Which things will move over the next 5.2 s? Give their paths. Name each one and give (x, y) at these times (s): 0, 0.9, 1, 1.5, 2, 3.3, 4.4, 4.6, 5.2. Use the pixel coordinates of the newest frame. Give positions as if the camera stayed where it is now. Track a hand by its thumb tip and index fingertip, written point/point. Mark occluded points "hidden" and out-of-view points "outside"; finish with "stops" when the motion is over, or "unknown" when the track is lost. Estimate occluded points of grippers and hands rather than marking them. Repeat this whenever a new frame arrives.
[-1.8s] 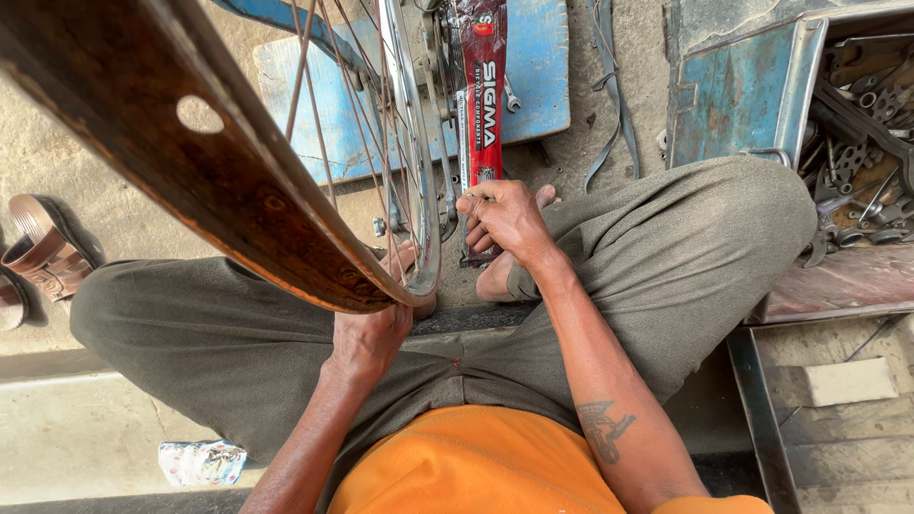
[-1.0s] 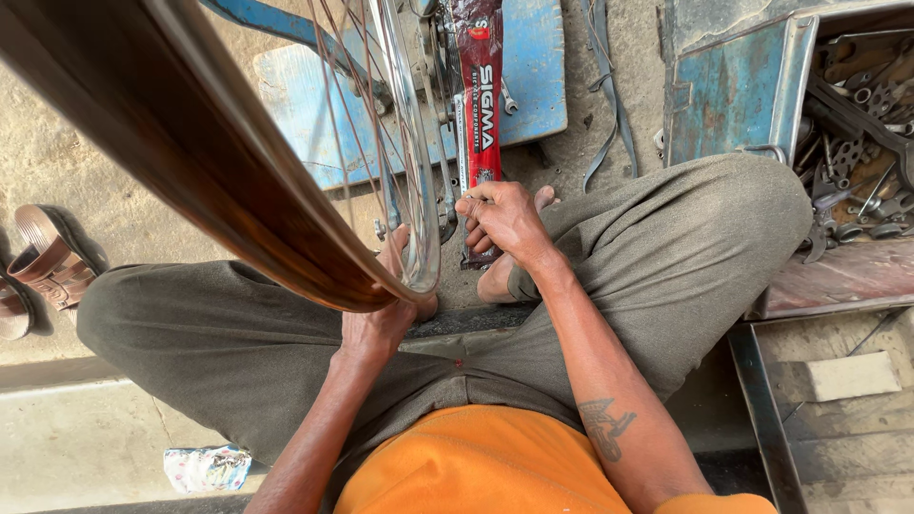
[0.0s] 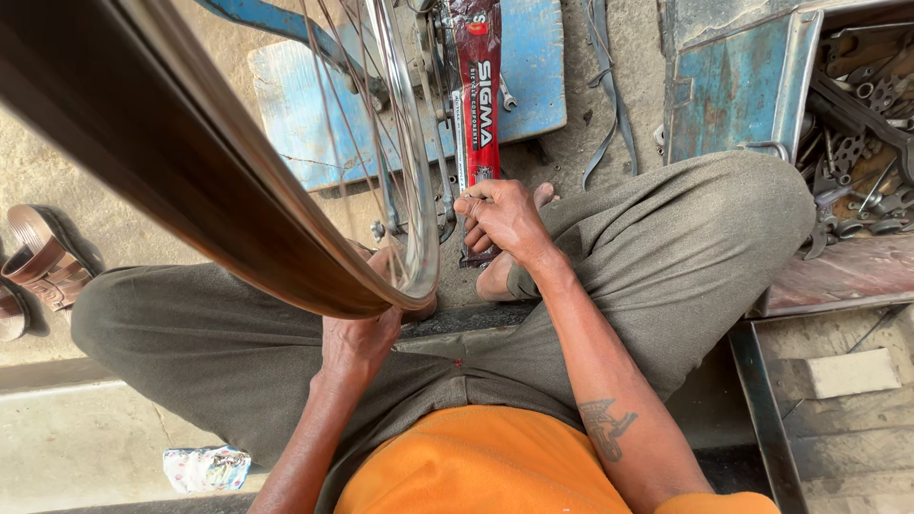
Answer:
rusty spoked bicycle wheel: (293, 154) (253, 119) (246, 112) (259, 119) (262, 107) (542, 2) outside outside outside
ring-shaped metal spoke wrench: hidden hidden hidden hidden hidden (513, 173) (416, 136) (411, 137) (434, 177)
left hand: (403, 287)/(398, 256) (377, 249)/(374, 214) (386, 259)/(369, 217) (384, 316)/(362, 285) (389, 304)/(381, 284) (443, 82)/(437, 63) (421, 57)/(420, 31) (421, 56)/(418, 27) (428, 56)/(418, 22)
right hand: (458, 198)/(458, 206) (436, 176)/(435, 185) (434, 173)/(430, 180) (451, 183)/(450, 190) (456, 184)/(454, 190) (510, 149)/(512, 127) (426, 139)/(432, 105) (416, 149)/(429, 97) (432, 176)/(433, 150)

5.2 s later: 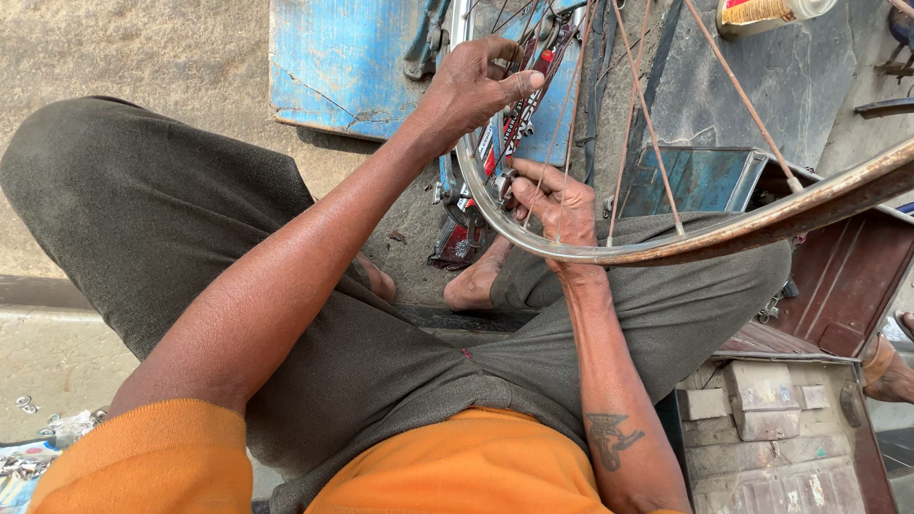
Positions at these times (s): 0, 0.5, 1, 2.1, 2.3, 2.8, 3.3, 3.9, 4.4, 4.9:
rusty spoked bicycle wheel: (650, 93) (653, 88) (649, 83) outside outside outside outside outside outside (652, 53)
ring-shaped metal spoke wrench: (508, 186) (513, 184) (505, 193) (557, 212) (567, 206) (560, 185) (576, 187) (518, 217) (524, 185) (520, 162)
left hand: (540, 86)/(514, 51) (540, 87)/(518, 52) (536, 86)/(517, 54) (535, 129)/(520, 125) (565, 261)/(566, 201) (591, 242)/(618, 199) (585, 245)/(610, 202) (519, 244)/(499, 225) (514, 99)/(483, 78) (532, 96)/(507, 51)
right hand: (515, 184)/(511, 162) (503, 181)/(507, 187) (485, 182)/(506, 197) (591, 218)/(534, 138) (618, 216)/(553, 136) (579, 203)/(554, 145) (606, 198)/(589, 174) (503, 207)/(506, 200) (540, 172)/(530, 159) (543, 159)/(527, 141)

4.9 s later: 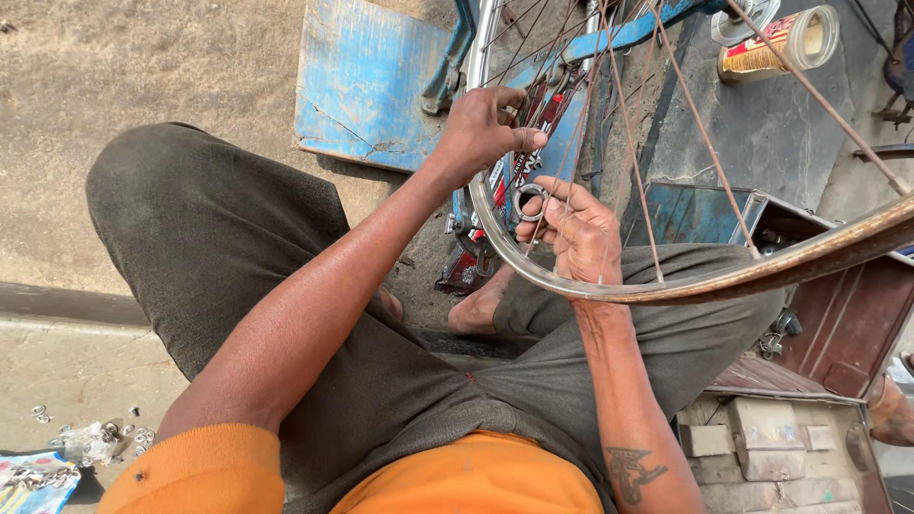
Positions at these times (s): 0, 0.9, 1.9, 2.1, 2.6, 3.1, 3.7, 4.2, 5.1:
rusty spoked bicycle wheel: (657, 107) (650, 133) (646, 131) (647, 125) (653, 115) (651, 116) (662, 74) (654, 94) (657, 109)
ring-shaped metal spoke wrench: (530, 201) (521, 223) (514, 226) (517, 228) (510, 223) (508, 227) (500, 219) (517, 222) (505, 224)
left hand: (544, 140)/(521, 97) (550, 148)/(527, 106) (549, 149)/(528, 107) (548, 152)/(525, 101) (539, 148)/(520, 102) (537, 151)/(520, 102) (535, 151)/(511, 103) (526, 139)/(511, 108) (529, 142)/(515, 115)
right hand: (552, 200)/(538, 181) (531, 222)/(532, 203) (520, 227)/(508, 210) (509, 220)/(521, 218) (497, 227)/(505, 220) (483, 228)/(521, 217) (484, 203)/(504, 221) (525, 214)/(525, 197) (508, 216)/(502, 203)

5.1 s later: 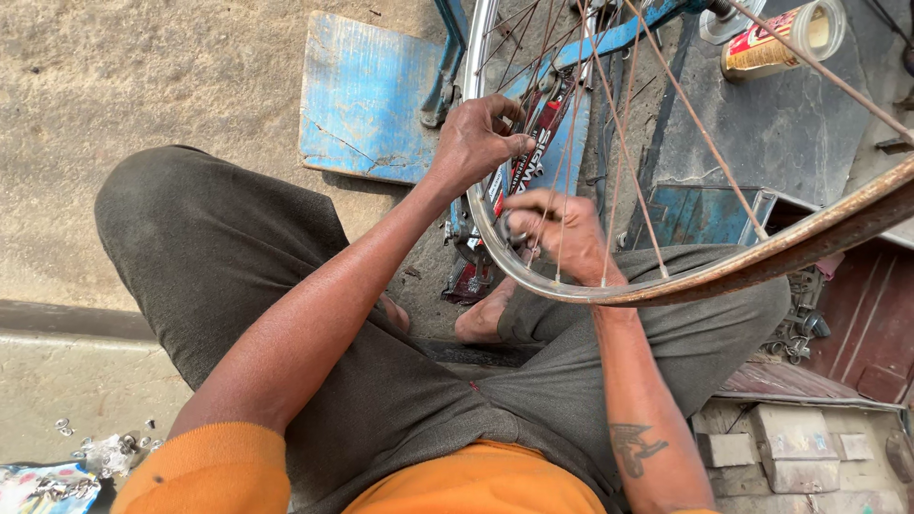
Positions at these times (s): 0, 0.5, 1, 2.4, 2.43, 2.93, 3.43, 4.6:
rusty spoked bicycle wheel: (657, 107) (650, 110) (638, 101) outside outside (730, 44) (732, 80) (724, 240)
ring-shaped metal spoke wrench: (511, 227) (507, 229) (609, 237) hidden hidden hidden hidden hidden
left hand: (532, 146)/(518, 122) (530, 147)/(520, 119) (587, 137)/(557, 42) (672, 228)/(674, 156) (673, 229)/(678, 156) (665, 253)/(682, 183) (724, 214)/(732, 138) (748, 195)/(685, 188)
right hand: (514, 218)/(508, 206) (509, 231)/(502, 215) (639, 240)/(606, 223) outside outside outside unknown

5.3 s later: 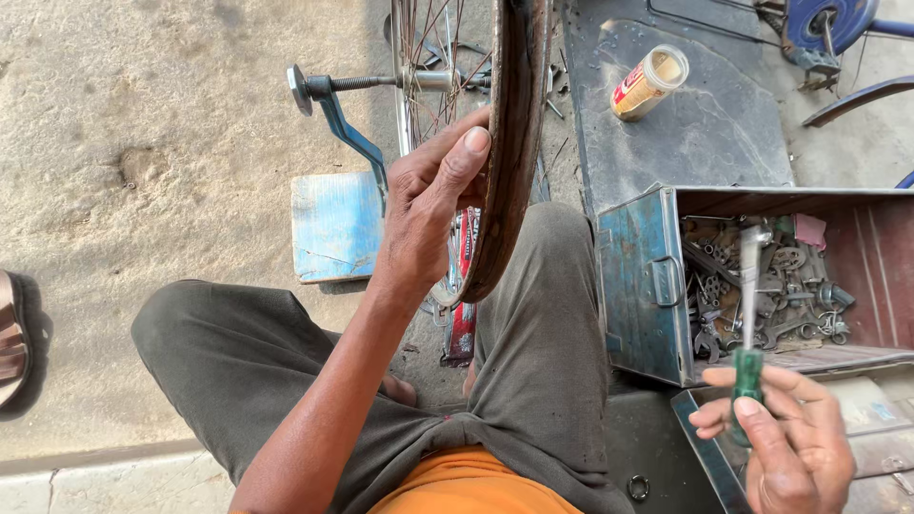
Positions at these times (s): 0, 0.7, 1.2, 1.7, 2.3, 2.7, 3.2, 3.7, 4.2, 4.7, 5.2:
rusty spoked bicycle wheel: (471, 114) (470, 82) (472, 72) (469, 69) (471, 50) (466, 46) (473, 65) (473, 65) (471, 67) (471, 69) (473, 80)
green-handled screwdriver: (748, 343) (570, 265) (609, 219) (624, 163) (576, 147) (565, 163) (541, 110) (610, 225) (592, 232) (591, 219) (611, 213)
scrap of dark rim tape: hidden hidden hidden (521, 125) (507, 114) (501, 111) (426, 103) (454, 136) hidden hidden hidden
left hand: (472, 142)/(497, 111) (486, 120)/(505, 91) (490, 128)/(510, 88) (491, 137)/(500, 97) (540, 138)/(497, 95) (516, 139)/(487, 134) (447, 46)/(448, 61) (434, 125)/(448, 98) (480, 99)/(529, 106) (493, 101)/(545, 102) (512, 141)/(488, 86)
right hand: (751, 410)/(761, 380) (587, 326)/(592, 278) (654, 247)/(622, 222) (667, 167)/(637, 154) (594, 175)/(587, 151) (574, 199)/(577, 157) (578, 181)/(569, 122) (610, 276)/(621, 224) (595, 283)/(607, 236) (602, 273)/(615, 226) (623, 258)/(634, 210)

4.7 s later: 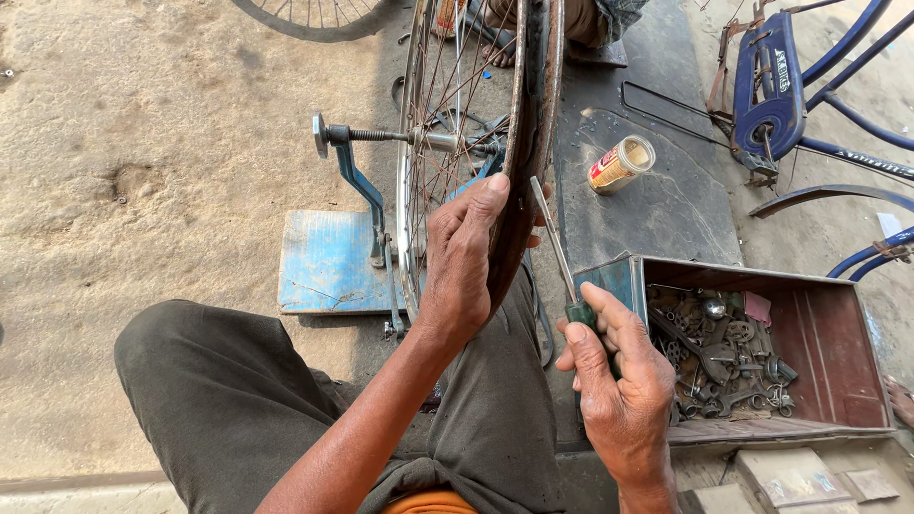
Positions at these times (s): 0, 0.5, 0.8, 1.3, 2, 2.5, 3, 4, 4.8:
rusty spoked bicycle wheel: (478, 147) (478, 156) (478, 154) (472, 186) (474, 216) (473, 207) (475, 155) stops
green-handled screwdriver: (568, 283) (586, 279) (615, 270) (547, 384) (503, 410) (528, 368) (574, 350) (556, 287) (585, 224)
left hand: (496, 176)/(537, 181) (508, 210)/(491, 163) (519, 222)/(520, 184) (369, 189)/(370, 195) (485, 260)/(487, 237) (476, 262)/(501, 278) (481, 264)/(476, 282) (499, 224)/(497, 182) (507, 211)/(501, 201)
right hand: (575, 331)/(588, 290) (594, 319)/(605, 279) (622, 313)/(638, 274) (558, 421)/(563, 387) (504, 447)/(514, 414) (547, 397)/(539, 370) (585, 390)/(588, 356) (562, 336)/(568, 296) (598, 265)/(590, 220)

